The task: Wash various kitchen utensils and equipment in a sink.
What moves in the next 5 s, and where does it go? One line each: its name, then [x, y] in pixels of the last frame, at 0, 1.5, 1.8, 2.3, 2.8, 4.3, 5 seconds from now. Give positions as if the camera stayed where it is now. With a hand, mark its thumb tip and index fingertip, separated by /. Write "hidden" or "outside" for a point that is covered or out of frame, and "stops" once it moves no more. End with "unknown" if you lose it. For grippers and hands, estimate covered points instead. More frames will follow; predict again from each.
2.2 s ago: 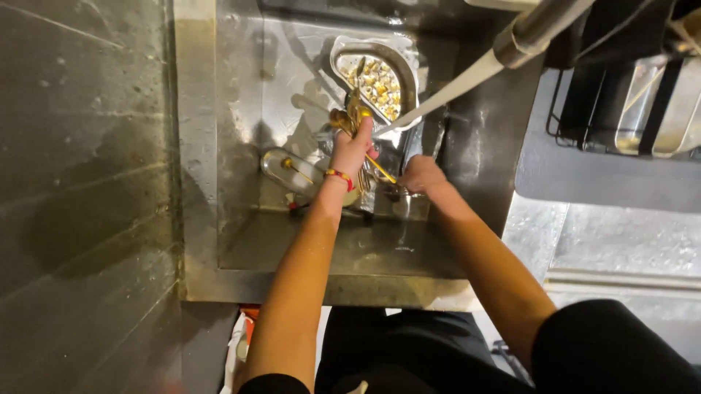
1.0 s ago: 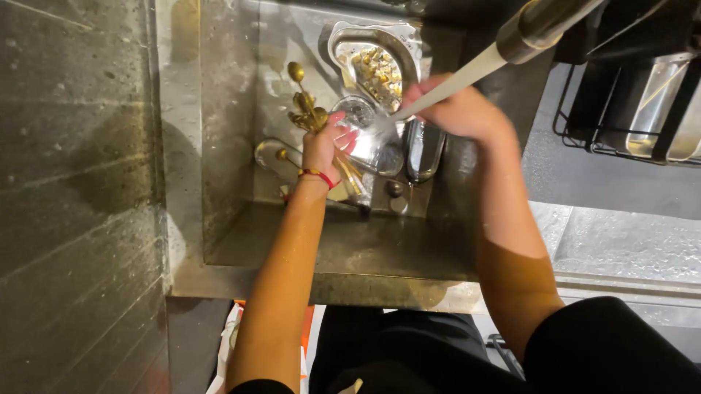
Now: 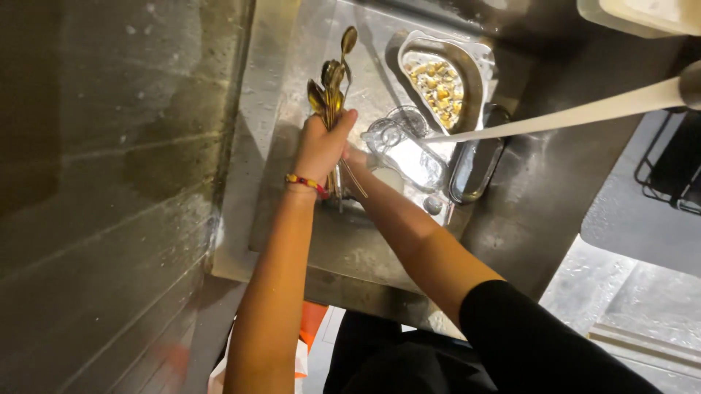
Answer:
bunch of gold and silver spoons: [332, 109] [449, 143] [425, 135] [454, 129] [433, 184] [430, 192] [443, 216]
yellow and green sponge: hidden outside outside outside outside outside [492, 177]
left hand: [355, 112]/[353, 125] [463, 122]/[469, 111] [427, 112]/[432, 108] [461, 137]/[465, 129] [454, 170]/[450, 180] [444, 182]/[443, 179] [467, 210]/[459, 220]
right hand: [331, 133]/[325, 142] [537, 171]/[491, 168] [433, 168]/[416, 176] [481, 152]/[488, 134] [500, 114]/[486, 99] outside [494, 163]/[477, 148]

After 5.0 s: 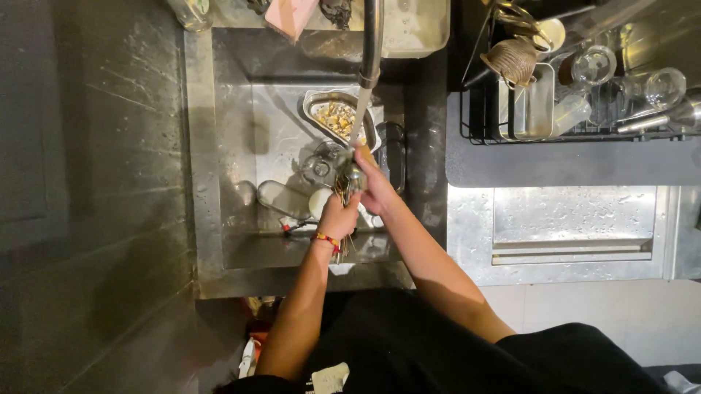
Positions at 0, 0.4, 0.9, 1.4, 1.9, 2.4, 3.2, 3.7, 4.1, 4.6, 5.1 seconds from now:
bunch of gold and silver spoons: [344, 202] [329, 206] [335, 207] [330, 214] [344, 208] [343, 211] [337, 200] [331, 191] [330, 171] [321, 177] [325, 193]
yellow and green sponge: [359, 162] [366, 141] [351, 162] [353, 184] [388, 161] [368, 166] [370, 163] [364, 151] outside [406, 103] [345, 165]
left hand: [359, 192]/[357, 201] [342, 199]/[343, 213] [358, 207]/[354, 215] [349, 208]/[356, 203] [349, 205]/[356, 203] [356, 208]/[357, 203] [342, 197]/[350, 200] [344, 183]/[346, 180] [337, 166]/[337, 155] [334, 169]/[337, 168] [346, 191]/[345, 193]
right hand: [358, 153]/[350, 149] [358, 138]/[359, 147] [335, 162]/[342, 169] [346, 182]/[346, 158] [393, 129]/[376, 140] [372, 140]/[361, 155] [376, 132]/[355, 148] [379, 115]/[363, 131] [400, 19]/[412, 7] [405, 90]/[404, 71] [341, 150]/[346, 162]

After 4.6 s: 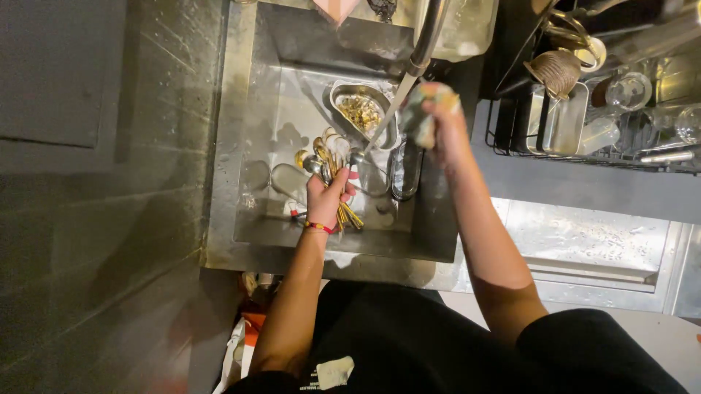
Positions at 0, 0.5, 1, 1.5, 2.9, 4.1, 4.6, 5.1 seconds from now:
bunch of gold and silver spoons: [332, 177] [333, 194] [340, 201] [339, 194] [355, 199] [360, 213] [357, 205] [365, 211]
yellow and green sponge: [427, 114] [357, 168] [381, 161] [387, 161] [399, 170] [370, 168] [386, 177] [380, 177]
left hand: [346, 170]/[348, 169] [354, 193]/[353, 195] [360, 202]/[359, 201] [349, 194]/[352, 199] [369, 205]/[368, 204] [376, 209]/[381, 212] [371, 209]/[370, 217] [383, 215]/[379, 221]
right hand: [426, 101]/[427, 83] [354, 152]/[357, 165] [389, 143]/[371, 140] [405, 139]/[389, 137] [408, 147]/[398, 154] [352, 170]/[362, 174] [388, 148]/[375, 155] [386, 151]/[377, 165]

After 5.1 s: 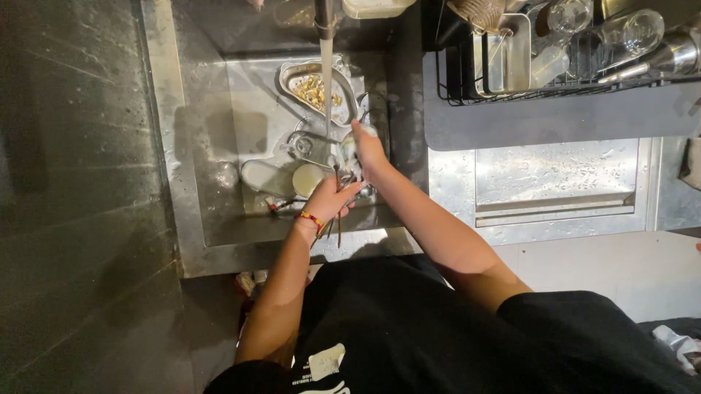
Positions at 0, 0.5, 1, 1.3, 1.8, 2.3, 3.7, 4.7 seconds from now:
bunch of gold and silver spoons: [340, 184] [342, 188] [328, 179] [343, 194] [328, 181] [331, 176] [326, 177] [336, 150]
yellow and green sponge: [352, 148] [350, 156] [369, 127] [353, 147] [354, 124] [358, 140] [326, 149] [352, 111]
left hand: [359, 184]/[356, 191] [363, 189]/[357, 198] [352, 184]/[346, 180] [366, 186]/[358, 192] [344, 175]/[347, 162] [343, 162]/[346, 159] [350, 187]/[347, 164] [353, 167]/[339, 166]
right hand: [351, 120]/[346, 136] [332, 154]/[338, 164] [385, 100]/[358, 108] [336, 136]/[340, 149] [367, 108]/[347, 109] [362, 103]/[347, 113] [314, 173]/[299, 158] [348, 106]/[356, 110]

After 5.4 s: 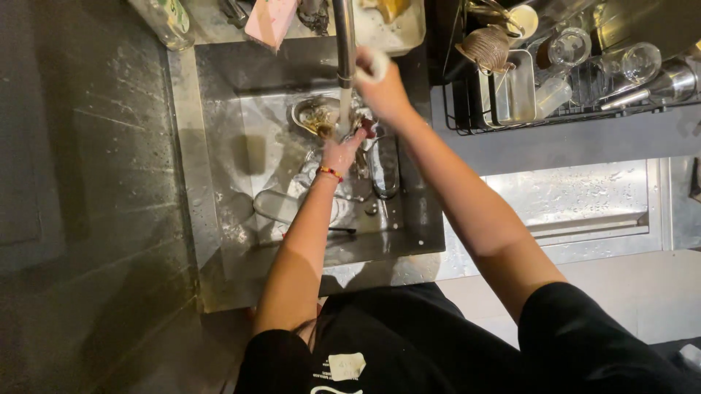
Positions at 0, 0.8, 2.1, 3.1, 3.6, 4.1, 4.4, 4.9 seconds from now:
bunch of gold and silver spoons: [342, 136] [325, 162] [326, 160] [334, 155] [324, 164] [331, 142] [345, 151] [352, 147]
left hand: [362, 129]/[355, 119] [339, 147]/[337, 139] [329, 143]/[336, 145] [346, 155]/[334, 139] [339, 153]/[337, 159] [348, 134]/[346, 132] [360, 139]/[359, 149] [372, 137]/[367, 146]
right hand: [349, 65]/[350, 58] [318, 126]/[314, 113] [331, 115]/[319, 109] [329, 128]/[325, 117] [330, 115]/[310, 119] [377, 124]/[361, 130] [402, 238]/[386, 211] [388, 243]/[390, 213]

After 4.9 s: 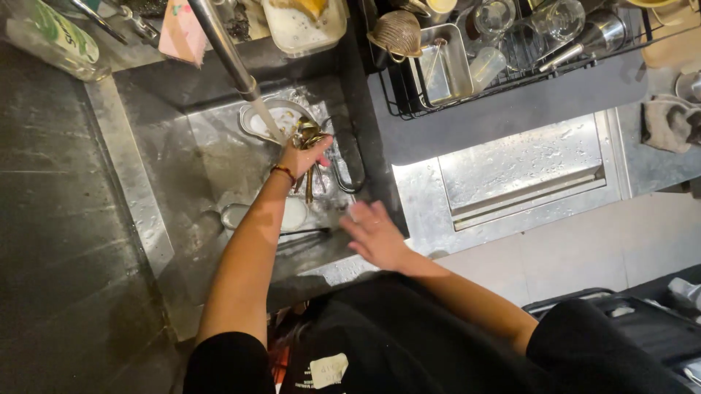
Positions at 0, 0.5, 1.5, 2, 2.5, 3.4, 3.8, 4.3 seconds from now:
bunch of gold and silver spoons: [307, 148] [286, 157] [285, 176] [284, 175] [291, 171] [282, 160] [283, 139] [290, 150]
left hand: [325, 135]/[323, 144] [290, 143]/[296, 142] [302, 149]/[303, 145] [301, 152]/[301, 143] [306, 153]/[304, 143] [298, 149]/[290, 143] [303, 136]/[298, 124] [291, 132]/[293, 140]
right hand: [357, 238]/[353, 208] [286, 121]/[287, 102] [249, 132]/[252, 113] [260, 141]/[264, 137] [256, 133]/[271, 124] [288, 123]/[280, 112] [301, 163]/[301, 182] [347, 154]/[321, 157]

